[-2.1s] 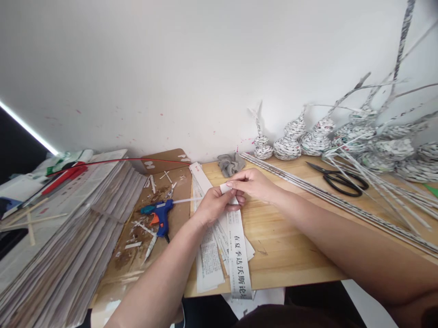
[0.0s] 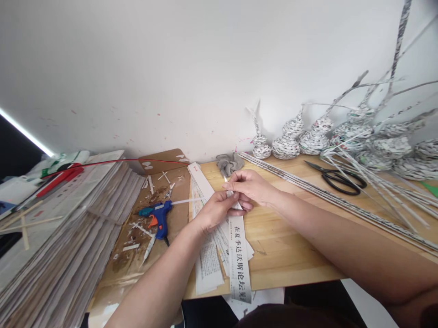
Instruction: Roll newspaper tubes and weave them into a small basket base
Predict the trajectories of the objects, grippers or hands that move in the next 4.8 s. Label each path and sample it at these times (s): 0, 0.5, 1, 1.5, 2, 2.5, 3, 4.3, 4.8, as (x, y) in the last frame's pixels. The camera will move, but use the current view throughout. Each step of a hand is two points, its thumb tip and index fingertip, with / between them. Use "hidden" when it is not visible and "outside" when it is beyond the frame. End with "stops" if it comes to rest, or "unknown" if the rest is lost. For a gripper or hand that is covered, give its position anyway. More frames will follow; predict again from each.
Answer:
newspaper strip rolled into a tube: (237, 239) (237, 239) (237, 239) (237, 236) (235, 236) (235, 235) (234, 233) (235, 229) (235, 227)
left hand: (242, 193)/(251, 201) (246, 197)/(252, 202) (245, 196)/(250, 203) (244, 194)/(251, 204) (246, 196)/(252, 205) (246, 196)/(253, 206) (247, 197)/(254, 207) stops

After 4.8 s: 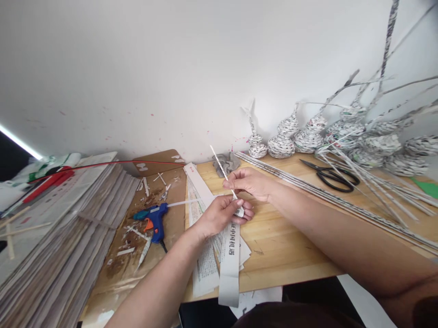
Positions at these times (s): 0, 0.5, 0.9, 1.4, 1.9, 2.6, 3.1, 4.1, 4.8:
newspaper strip rolled into a tube: (231, 228) (231, 228) (230, 228) (229, 227) (227, 225) (226, 227) (239, 218) (236, 217) (234, 220)
left hand: (246, 199)/(252, 208) (246, 199)/(252, 209) (245, 199)/(251, 208) (244, 197)/(248, 206) (240, 194)/(246, 204) (240, 193)/(244, 203) (229, 181)/(236, 193) (221, 152)/(220, 158) (235, 192)/(230, 179)
right hand: (224, 184)/(230, 188) (224, 190)/(227, 191) (226, 189)/(225, 192) (222, 183)/(229, 185) (219, 164)/(221, 163) (222, 193)/(228, 200) (233, 183)/(235, 186) (233, 184)/(235, 186) (232, 186)/(233, 188)

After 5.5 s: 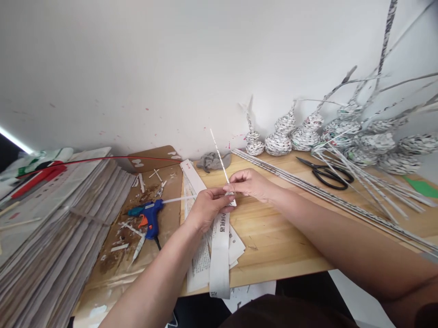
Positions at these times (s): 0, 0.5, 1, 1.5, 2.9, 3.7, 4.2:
newspaper strip rolled into a tube: (222, 219) (222, 222) (227, 224) (229, 225) (237, 215) stops
left hand: (238, 199)/(235, 193) (241, 199)/(239, 199) (246, 206)/(243, 203) (248, 203)/(246, 210) (249, 207)/(249, 211) stops

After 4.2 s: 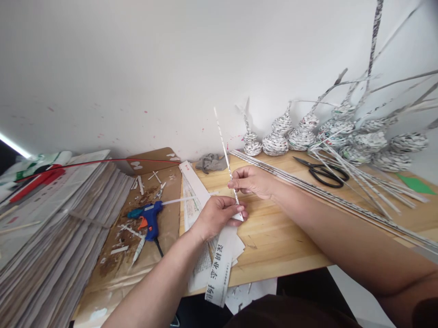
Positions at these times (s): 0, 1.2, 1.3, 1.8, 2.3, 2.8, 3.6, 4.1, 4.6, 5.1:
newspaper strip rolled into a tube: (238, 211) (238, 202) (238, 200) (239, 195) (238, 193) (239, 192) (238, 186) (233, 184) (229, 181) (231, 181)
right hand: (228, 185)/(233, 186) (230, 187)/(234, 189) (230, 184)/(233, 187) (233, 176)/(233, 181) (233, 174)/(231, 181) (233, 173)/(233, 179) (238, 158)/(233, 171) (209, 164)/(210, 161) (226, 154)/(222, 158) (226, 173)/(226, 178)

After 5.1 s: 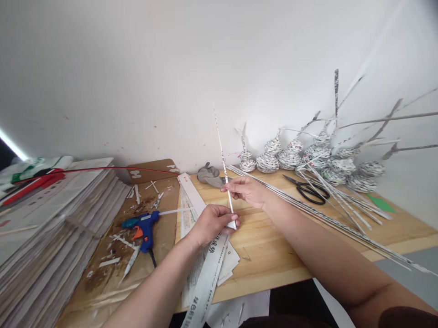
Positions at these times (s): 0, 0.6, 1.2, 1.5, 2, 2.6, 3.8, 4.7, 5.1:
newspaper strip rolled into a tube: (229, 193) (231, 192) (232, 194) (232, 188) (233, 177) (233, 165) (234, 159) (228, 142) (227, 135)
right hand: (225, 186)/(224, 191) (227, 185)/(227, 189) (229, 184)/(227, 189) (231, 183)/(229, 188) (230, 185)/(235, 190) (230, 185)/(236, 189) (234, 203)/(232, 203) (232, 199)/(233, 199) (232, 200)/(230, 200)

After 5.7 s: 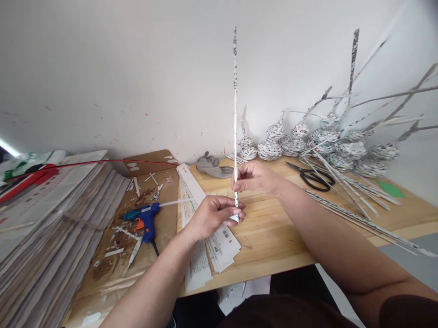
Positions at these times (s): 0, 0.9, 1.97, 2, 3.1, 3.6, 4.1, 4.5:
newspaper strip rolled into a tube: (235, 114) (229, 111) (240, 108) (244, 108) (297, 192) (295, 236) (218, 265) (233, 285)
left hand: (244, 210)/(245, 209) (243, 210)/(245, 209) (242, 211)/(243, 207) (242, 210)/(242, 206) (188, 186)/(189, 187) (163, 241)/(167, 231) (128, 251)/(131, 249) (112, 255)/(125, 255)
right hand: (234, 190)/(234, 189) (233, 193)/(232, 194) (233, 194)/(231, 190) (233, 194)/(231, 191) (214, 193)/(214, 189) (198, 236)/(207, 239) (218, 316)/(196, 298) (243, 282)/(242, 282)

